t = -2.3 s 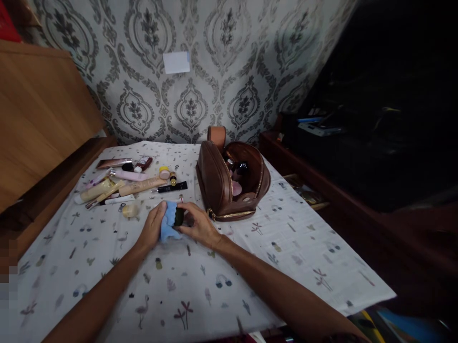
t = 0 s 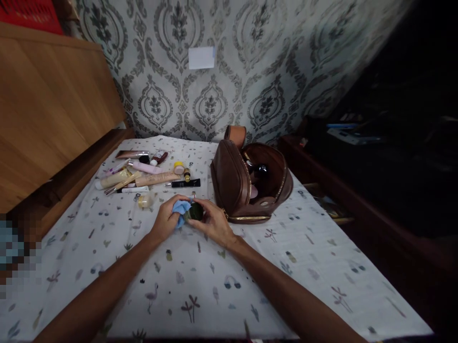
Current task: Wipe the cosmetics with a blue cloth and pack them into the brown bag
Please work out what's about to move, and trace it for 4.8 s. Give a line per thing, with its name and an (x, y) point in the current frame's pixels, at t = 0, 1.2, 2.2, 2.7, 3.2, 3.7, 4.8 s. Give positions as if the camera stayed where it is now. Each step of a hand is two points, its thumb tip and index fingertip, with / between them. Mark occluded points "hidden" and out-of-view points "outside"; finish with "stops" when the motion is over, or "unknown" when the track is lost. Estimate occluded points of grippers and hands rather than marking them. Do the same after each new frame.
blue cloth: (180, 211) (262, 230) (259, 235) (258, 235) (258, 235) (259, 234) (247, 231)
dark green jar: (195, 212) (268, 180) hidden hidden hidden hidden hidden
left hand: (181, 210)/(191, 203) (239, 226)/(265, 211) (235, 226)/(263, 216) (232, 225)/(263, 214) (231, 224)/(262, 213) (232, 224)/(263, 213) (225, 224)/(251, 213)
right hand: (188, 220)/(190, 200) (264, 189)/(258, 173) (264, 204)/(259, 196) (261, 204)/(253, 195) (263, 198)/(257, 197) (276, 205)/(276, 211) (277, 205)/(259, 208)

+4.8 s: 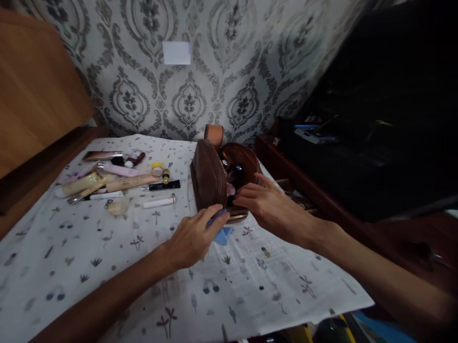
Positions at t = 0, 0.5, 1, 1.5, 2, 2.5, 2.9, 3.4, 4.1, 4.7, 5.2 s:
blue cloth: (222, 232) (139, 198) (129, 196) (165, 213) (166, 222) (149, 206) (161, 214) (157, 216) (149, 215) stops
small cream-colored bottle: (117, 207) hidden hidden hidden hidden (166, 206) (166, 208) (166, 211) (161, 216) (166, 211) (162, 212)
left hand: (201, 226)/(225, 213) (128, 202)/(137, 193) (127, 200)/(128, 195) (159, 215)/(166, 207) (161, 222)/(170, 200) (146, 197)/(148, 188) (163, 214)/(165, 205) (162, 211)/(162, 203) (158, 201)/(156, 203) (160, 199)/(163, 202) (159, 200)/(158, 208)
right hand: (249, 203)/(233, 208) (183, 229)/(168, 235) (158, 220)/(151, 216) (166, 202)/(159, 212) (163, 212)/(165, 204) (168, 205)/(167, 199) (168, 206)/(168, 203) (165, 215)/(166, 206) (157, 228)/(158, 207) (157, 223)/(164, 206) (154, 223)/(160, 208)

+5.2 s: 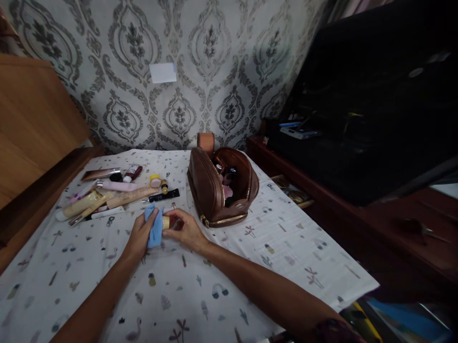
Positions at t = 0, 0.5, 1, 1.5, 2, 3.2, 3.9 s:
blue cloth: (154, 228) (153, 227) (158, 230) (159, 234) (181, 223) (208, 209) (208, 209)
small cream-colored bottle: (165, 222) (166, 218) (169, 215) (169, 217) (191, 205) (234, 176) (214, 183)
left hand: (161, 210)/(161, 219) (164, 217)/(161, 211) (167, 221)/(168, 211) (170, 223)/(171, 216) (192, 212)/(192, 208) (203, 203)/(219, 189) (203, 203)/(217, 190)
right hand: (159, 233)/(163, 218) (162, 226)/(165, 214) (166, 219)/(168, 210) (167, 225)/(167, 210) (190, 215)/(186, 198) (234, 185)/(233, 168) (217, 185)/(213, 182)

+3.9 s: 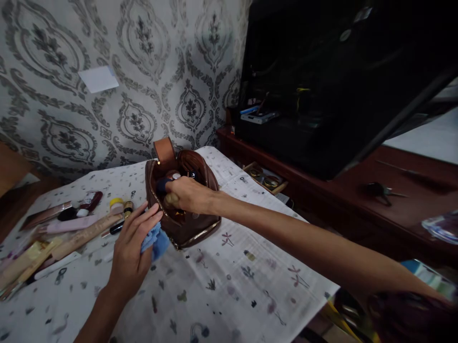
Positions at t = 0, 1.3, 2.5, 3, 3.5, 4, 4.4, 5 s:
blue cloth: (156, 241) (157, 240) (131, 252) (121, 257) (117, 258) (103, 238) (112, 217) (117, 211)
slim white tube: hidden (109, 254) (109, 254) (109, 254) (115, 255) (118, 244) stops
left hand: (151, 234)/(164, 213) (152, 233)/(164, 212) (124, 253)/(134, 234) (111, 257)/(122, 243) (106, 257)/(117, 242) (93, 236)/(96, 224) (106, 213)/(105, 199) (116, 214)/(112, 201)
right hand: (175, 201)/(171, 198) (174, 202)/(173, 205) (138, 272)/(135, 267) (142, 255)/(132, 255) stops

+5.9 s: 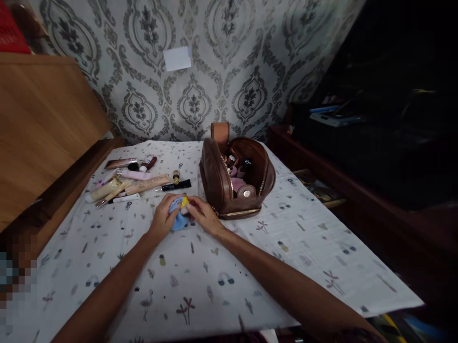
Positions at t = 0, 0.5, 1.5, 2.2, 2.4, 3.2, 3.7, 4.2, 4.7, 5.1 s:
small jar with yellow lid: (184, 205) (186, 207) (181, 215) (179, 209) (182, 204) (183, 206) (185, 206) (184, 211) (186, 204) (186, 207)
left hand: (180, 205)/(185, 197) (183, 209)/(189, 196) (179, 202)/(177, 210) (170, 196)/(175, 206) (179, 203)/(179, 202) (176, 200)/(177, 196) (181, 205)/(185, 202) (175, 198)/(175, 195) (189, 215)/(182, 194) (192, 220)/(182, 201)
right hand: (185, 205)/(182, 201) (182, 216)/(182, 200) (177, 224)/(177, 202) (180, 218)/(178, 205) (183, 212)/(182, 202) (182, 212)/(183, 199) (182, 210)/(183, 201) (180, 220)/(178, 202) (183, 210)/(186, 202) (186, 202)/(185, 207)

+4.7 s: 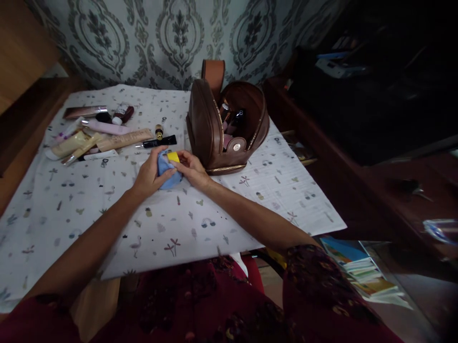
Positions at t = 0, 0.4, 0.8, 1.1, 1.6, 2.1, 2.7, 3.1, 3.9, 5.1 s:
blue cloth: (167, 171) (168, 171) (167, 171) (166, 171) (162, 171) (157, 165) (157, 167) (161, 171) (219, 124) (218, 132)
small jar with yellow lid: (172, 158) (173, 161) (176, 162) (174, 163) (172, 167) (170, 170) (167, 167) (175, 159) (254, 100) (241, 126)
left hand: (176, 169)/(168, 148) (179, 175)/(168, 155) (175, 174)/(167, 159) (172, 173)/(168, 159) (161, 173)/(169, 161) (162, 164)/(166, 157) (161, 151)/(167, 158) (165, 149)/(165, 152) (207, 121)/(234, 108) (210, 133)/(226, 143)
right hand: (169, 163)/(172, 157) (172, 155)/(171, 162) (178, 151)/(172, 165) (178, 152)/(171, 164) (176, 153)/(173, 166) (165, 169)/(167, 167) (166, 174)/(161, 159) (176, 167)/(164, 151) (251, 106)/(251, 82) (252, 125)/(249, 130)

